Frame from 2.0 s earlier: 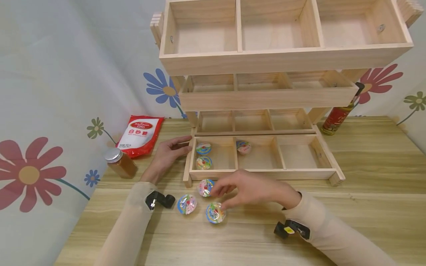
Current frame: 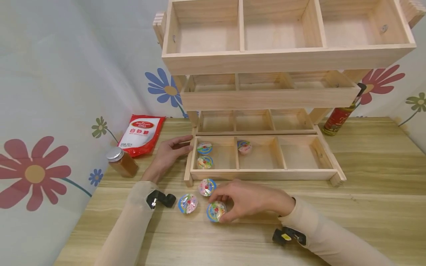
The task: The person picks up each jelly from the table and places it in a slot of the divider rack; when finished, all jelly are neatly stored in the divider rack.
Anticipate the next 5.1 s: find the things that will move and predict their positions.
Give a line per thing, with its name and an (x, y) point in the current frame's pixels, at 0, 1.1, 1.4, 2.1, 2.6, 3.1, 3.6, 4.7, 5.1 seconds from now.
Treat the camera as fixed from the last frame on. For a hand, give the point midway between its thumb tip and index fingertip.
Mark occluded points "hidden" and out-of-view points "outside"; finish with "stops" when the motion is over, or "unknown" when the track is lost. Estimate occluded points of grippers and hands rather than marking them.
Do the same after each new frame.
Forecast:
green and blue lidded jelly cup: (216, 212) (235, 174) (239, 167) (247, 159) stops
right hand: (212, 210) (230, 174) (234, 167) (240, 159) stops

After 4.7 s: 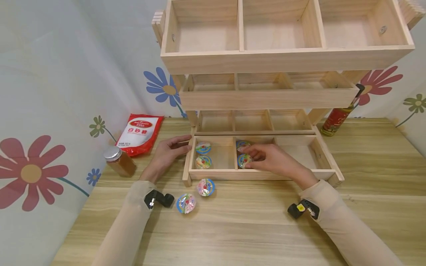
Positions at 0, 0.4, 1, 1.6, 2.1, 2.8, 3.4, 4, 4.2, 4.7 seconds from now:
right hand: (239, 158) (239, 158) (244, 155) (232, 164) (216, 171) (204, 179) (200, 186) (199, 189) stops

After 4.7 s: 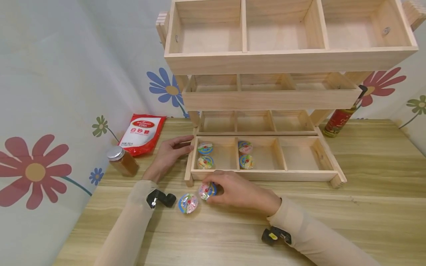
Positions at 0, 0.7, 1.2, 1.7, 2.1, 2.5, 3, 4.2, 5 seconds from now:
pink and blue lidded jelly cup: (208, 191) (214, 184) (236, 172) (254, 158) (267, 152) (275, 147) (287, 143) (290, 145) (289, 146)
right hand: (201, 190) (209, 184) (230, 173) (247, 159) (259, 152) (268, 147) (277, 143) (282, 145) (281, 146)

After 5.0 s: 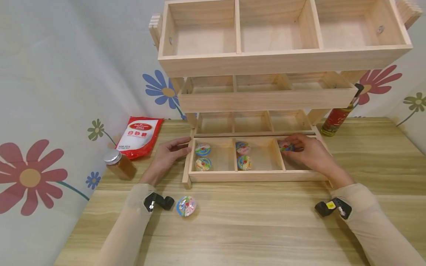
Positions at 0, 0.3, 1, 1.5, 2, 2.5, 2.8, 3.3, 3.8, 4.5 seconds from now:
right hand: (278, 146) (278, 146) (279, 145) (282, 142) (272, 147) (256, 159) (242, 168) (217, 181) (196, 191) (182, 197)

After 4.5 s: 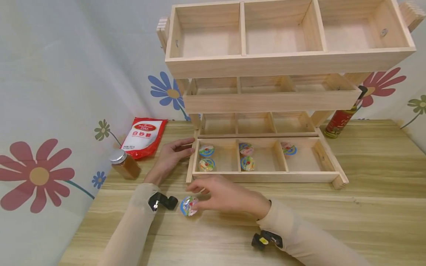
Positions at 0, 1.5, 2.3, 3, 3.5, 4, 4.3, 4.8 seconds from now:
pink and blue lidded jelly cup: (190, 206) (189, 207) (193, 204) (217, 187) (240, 174) (257, 164) (264, 160) (278, 155)
right hand: (186, 197) (185, 206) (188, 202) (212, 187) (233, 173) (249, 164) (257, 161) (270, 155)

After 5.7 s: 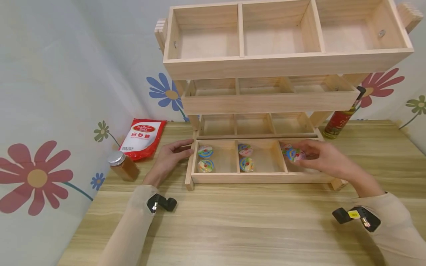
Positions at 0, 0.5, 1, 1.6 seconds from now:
pink and blue lidded jelly cup: (296, 155) (294, 161) stops

